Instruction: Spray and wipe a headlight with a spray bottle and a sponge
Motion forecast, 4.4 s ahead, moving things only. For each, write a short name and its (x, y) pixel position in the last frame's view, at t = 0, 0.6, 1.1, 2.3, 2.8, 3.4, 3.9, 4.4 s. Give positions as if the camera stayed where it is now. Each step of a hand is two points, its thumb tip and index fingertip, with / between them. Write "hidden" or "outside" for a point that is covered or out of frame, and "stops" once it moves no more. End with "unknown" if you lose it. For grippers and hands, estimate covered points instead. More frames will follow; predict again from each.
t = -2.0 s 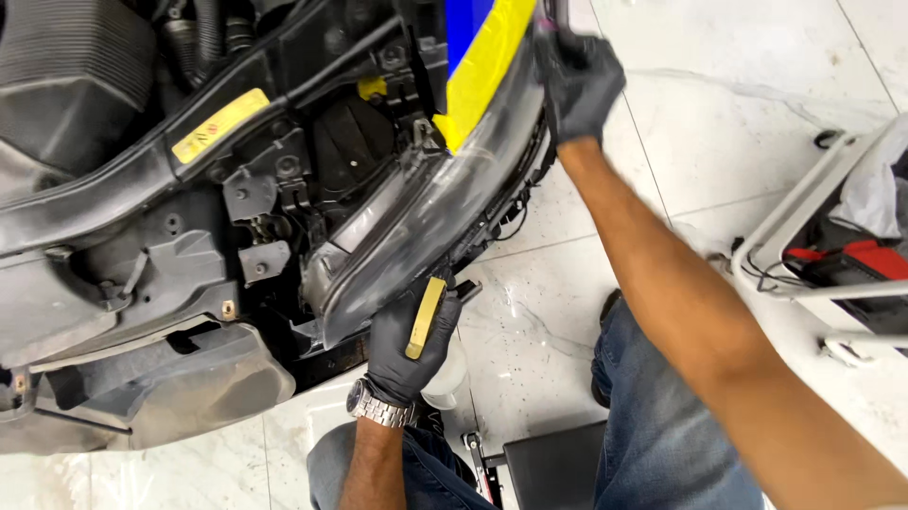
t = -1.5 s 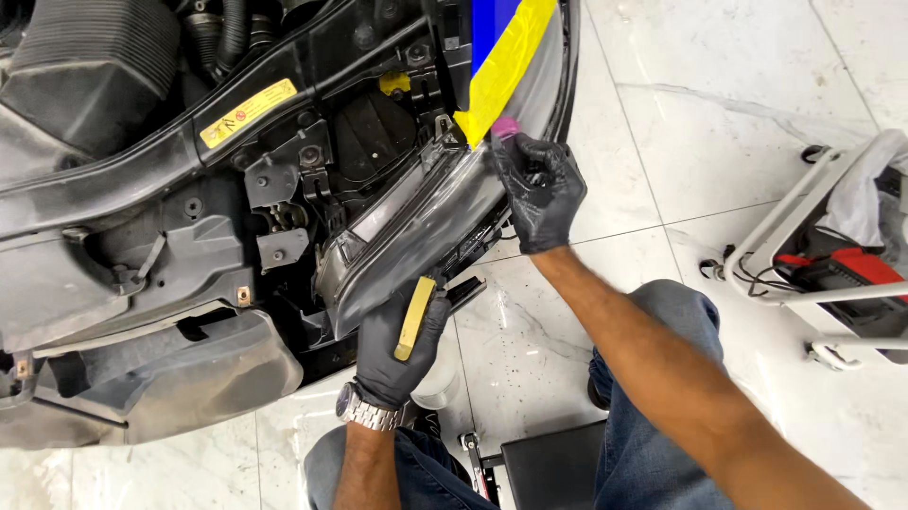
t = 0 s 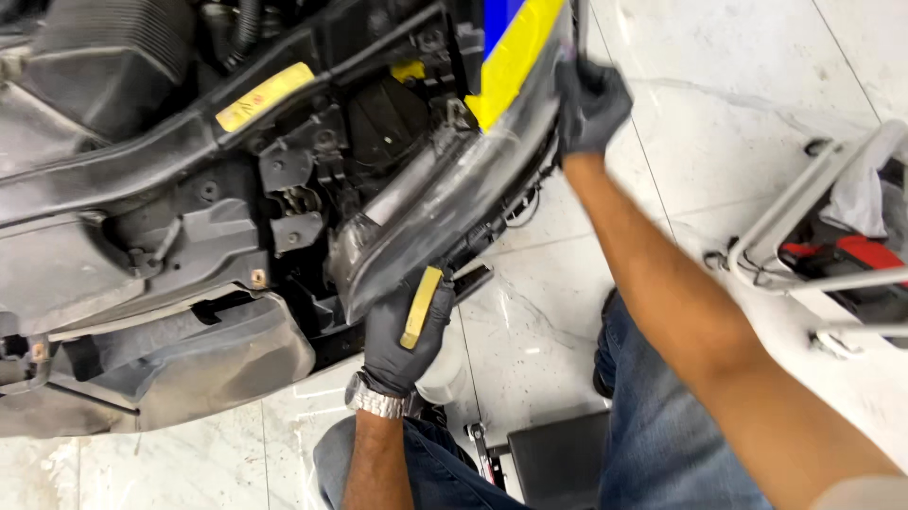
white spray bottle with yellow trigger head: (440, 368) (448, 369) (460, 355) (456, 361) (452, 365) (448, 361) (447, 367) (444, 376)
pink sponge wrapped in gray sandpaper: (565, 60) (528, 117) (540, 117) (549, 121) (498, 146) (551, 117) (501, 161) (504, 168)
left hand: (446, 289)/(445, 284) (459, 293)/(444, 278) (468, 294)/(453, 275) (464, 291)/(451, 270) (462, 294)/(448, 277) (460, 293)/(442, 275) (459, 295)/(439, 278) (457, 308)/(441, 284)
right hand: (585, 74)/(579, 83) (543, 108)/(559, 120) (527, 128)/(546, 136) (515, 157)/(545, 163) (489, 161)/(522, 161) (542, 136)/(557, 149) (494, 179)/(521, 176) (504, 179)/(523, 189)

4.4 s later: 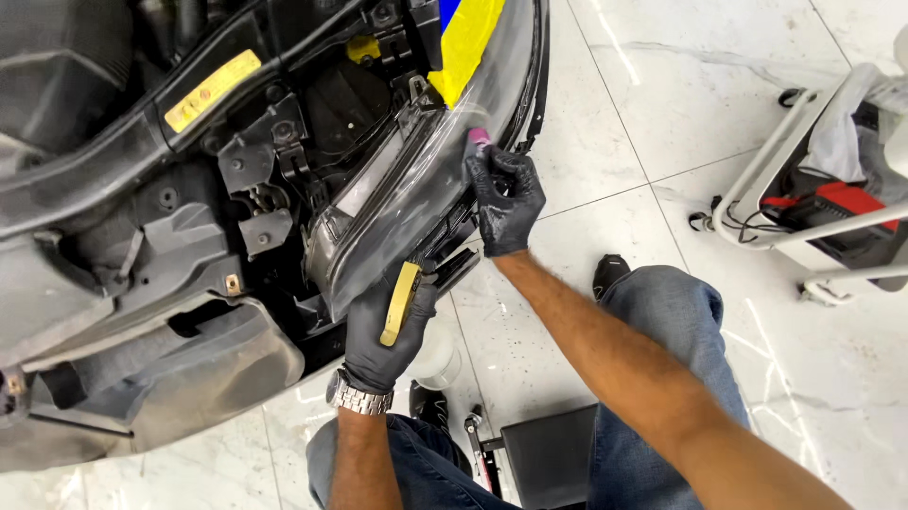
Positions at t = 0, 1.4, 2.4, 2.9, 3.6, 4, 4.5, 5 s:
white spray bottle with yellow trigger head: (434, 354) (393, 392) (378, 393) (368, 403) (381, 397) (370, 405) (367, 404) (375, 397)
pink sponge wrapped in gray sandpaper: (478, 139) (492, 136) (481, 123) (407, 184) (441, 206) (481, 161) (462, 178) (500, 126)
left hand: (441, 283)/(423, 262) (402, 324)/(392, 303) (380, 328)/(382, 307) (381, 326)/(372, 311) (390, 325)/(383, 308) (381, 336)/(376, 320) (379, 331)/(377, 320) (383, 327)/(385, 312)
right hand: (479, 150)/(500, 158) (475, 153)/(493, 161) (504, 164)/(501, 157) (417, 200)/(435, 199) (434, 217)/(458, 224) (467, 187)/(484, 197) (457, 187)/(481, 198) (485, 148)/(502, 150)

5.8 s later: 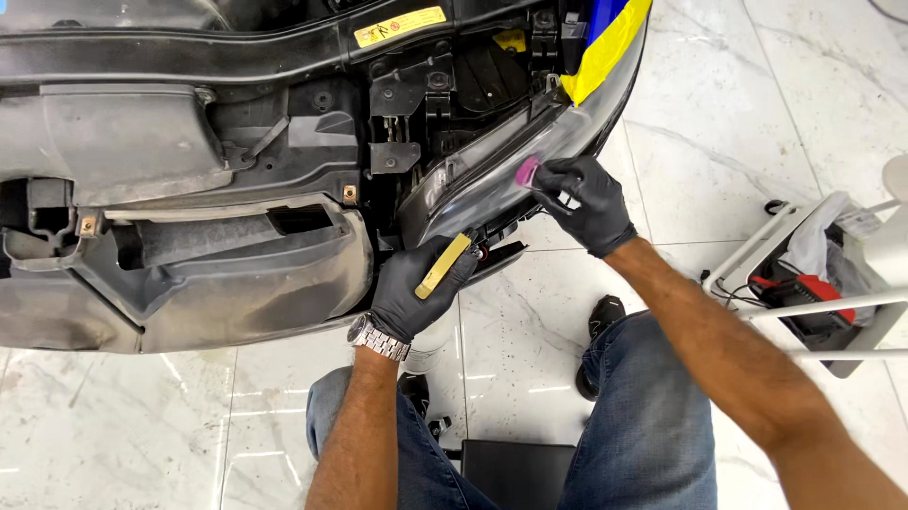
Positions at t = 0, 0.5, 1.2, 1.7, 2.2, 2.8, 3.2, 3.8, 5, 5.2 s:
white spray bottle with yellow trigger head: (431, 326) (434, 318) (430, 334) (433, 327) (425, 331) (420, 329) (405, 330) (372, 333) stops
pink sponge wrapped in gray sandpaper: (528, 173) (533, 159) (531, 164) (538, 168) (559, 140) (499, 194) (449, 216) (500, 202) (473, 224) (446, 238)
left hand: (476, 259)/(461, 253) (477, 255)/(465, 253) (479, 264)/(473, 251) (478, 264)/(467, 252) (467, 262)/(456, 252) (464, 264)/(454, 255) (432, 261)/(426, 255) (392, 255)/(390, 258) (390, 249)/(389, 254) (393, 247)/(390, 255)
right hand: (542, 174)/(553, 165) (556, 152)/(539, 143) (551, 146)/(534, 132) (562, 175)/(530, 159) (568, 144)/(552, 129) (525, 184)/(506, 174) (481, 215)/(464, 200) (493, 199)/(484, 195) (477, 229)/(470, 223) (474, 249)/(460, 240)

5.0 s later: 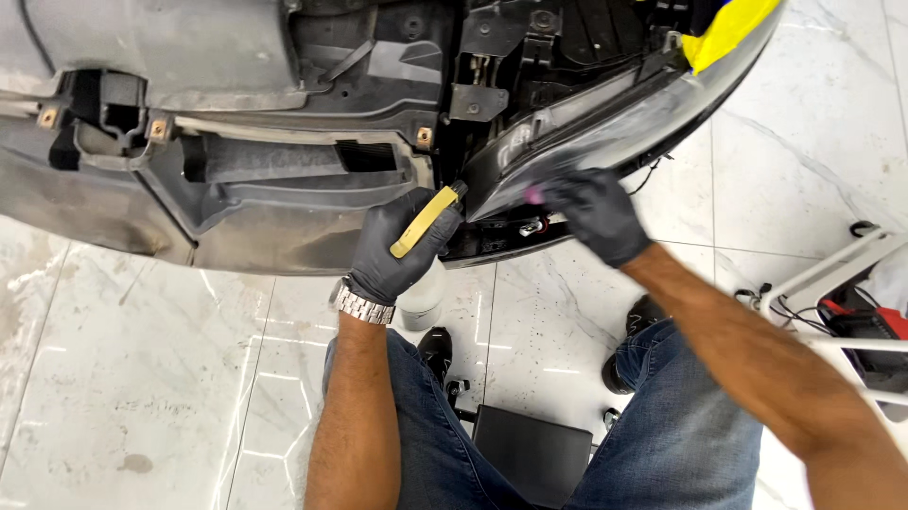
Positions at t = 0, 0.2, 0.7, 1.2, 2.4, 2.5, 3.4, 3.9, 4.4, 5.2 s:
white spray bottle with yellow trigger head: (420, 290) (421, 289) (420, 289) (422, 294) (431, 287) (427, 288) (458, 308) (517, 369) (559, 387) (556, 393)
pink sponge wrapped in gray sandpaper: (535, 194) (505, 204) (550, 195) (503, 210) (456, 225) (486, 214) (586, 166) (629, 204) (642, 248) (569, 290)
left hand: (454, 206)/(450, 211) (458, 205)/(453, 212) (452, 207)/(446, 213) (453, 207)/(449, 211) (461, 193)/(458, 202) (457, 195)/(454, 203) (486, 228)/(478, 218) (541, 305)/(539, 299) (564, 333)/(559, 324) (591, 360)/(554, 301)
right hand: (538, 200)/(532, 193) (533, 221)/(520, 209) (549, 211)/(537, 200) (515, 222)/(509, 210) (536, 219)/(526, 206) (539, 224)/(530, 212) (592, 176)/(607, 163) (639, 208)/(648, 202) (653, 247)/(654, 229) (577, 288)/(575, 280)

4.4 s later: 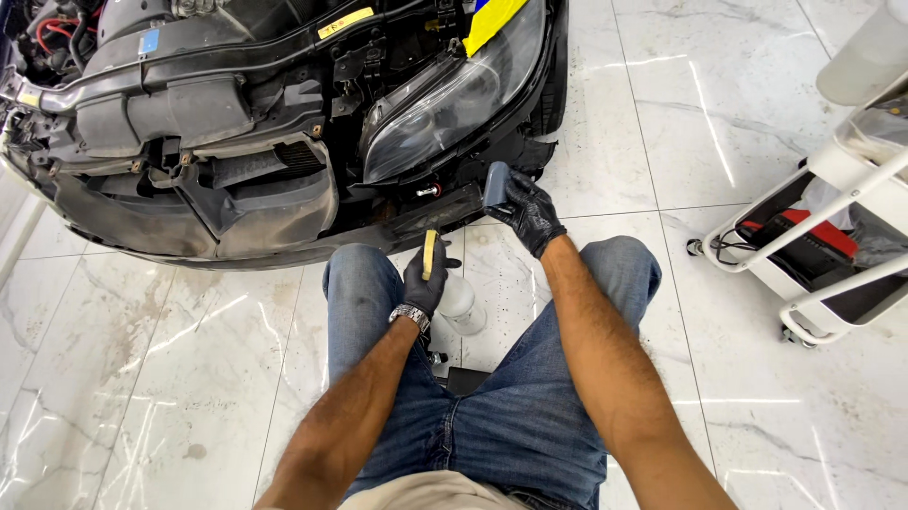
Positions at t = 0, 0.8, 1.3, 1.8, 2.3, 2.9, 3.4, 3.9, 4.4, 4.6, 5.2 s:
pink sponge wrapped in gray sandpaper: (497, 186) (469, 235) (467, 242) (461, 238) (462, 243) (458, 244) (452, 233) (459, 233) (467, 239) (461, 232) (462, 230)
left hand: (441, 248)/(447, 249) (462, 262)/(430, 227) (461, 262)/(429, 232) (456, 254)/(427, 232) (457, 254)/(431, 232) (466, 256)/(440, 233) (461, 250)/(435, 231) (466, 255)/(436, 228) (470, 257)/(435, 228) (463, 250)/(425, 224) (462, 245)/(423, 222)
right hand: (500, 181)/(502, 171) (469, 230)/(474, 229) (468, 237)/(475, 234) (469, 228)/(474, 231) (471, 227)/(476, 237) (464, 223)/(480, 236) (466, 217)/(463, 227) (462, 223)/(463, 227) (459, 227)/(472, 232) (448, 226)/(462, 225) (451, 231)/(466, 217)

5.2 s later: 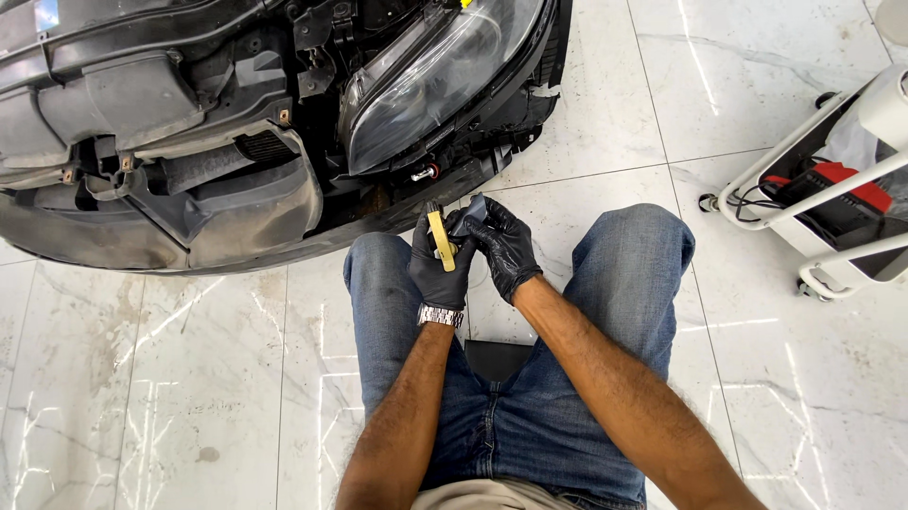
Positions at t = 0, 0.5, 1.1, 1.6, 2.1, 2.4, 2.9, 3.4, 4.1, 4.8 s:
white spray bottle with yellow trigger head: (468, 272) (447, 276) (428, 228) (465, 279) (472, 290) (488, 227) (445, 257) (425, 253) (372, 263) (366, 251)
pink sponge wrapped in gray sandpaper: (472, 215) (495, 190) (495, 189) (508, 200) (519, 202) (560, 169) (543, 148) (504, 65) (476, 53) (456, 68)
left hand: (474, 234)/(428, 211) (463, 237)/(423, 203) (404, 199)/(375, 172) (424, 213)/(415, 207) (447, 191)/(454, 209) (506, 120)/(498, 137) (424, 162)/(427, 181) (403, 160)/(407, 172) (349, 199)/(357, 212) (346, 193)/(351, 196)
right hand: (461, 219)/(475, 198) (489, 199)/(507, 167) (488, 205)/(505, 171) (501, 214)/(507, 178) (515, 213)/(522, 181) (550, 178)/(571, 150) (531, 157)/(551, 129) (531, 62)/(529, 49) (437, 109)/(444, 95) (425, 121)/(424, 114)

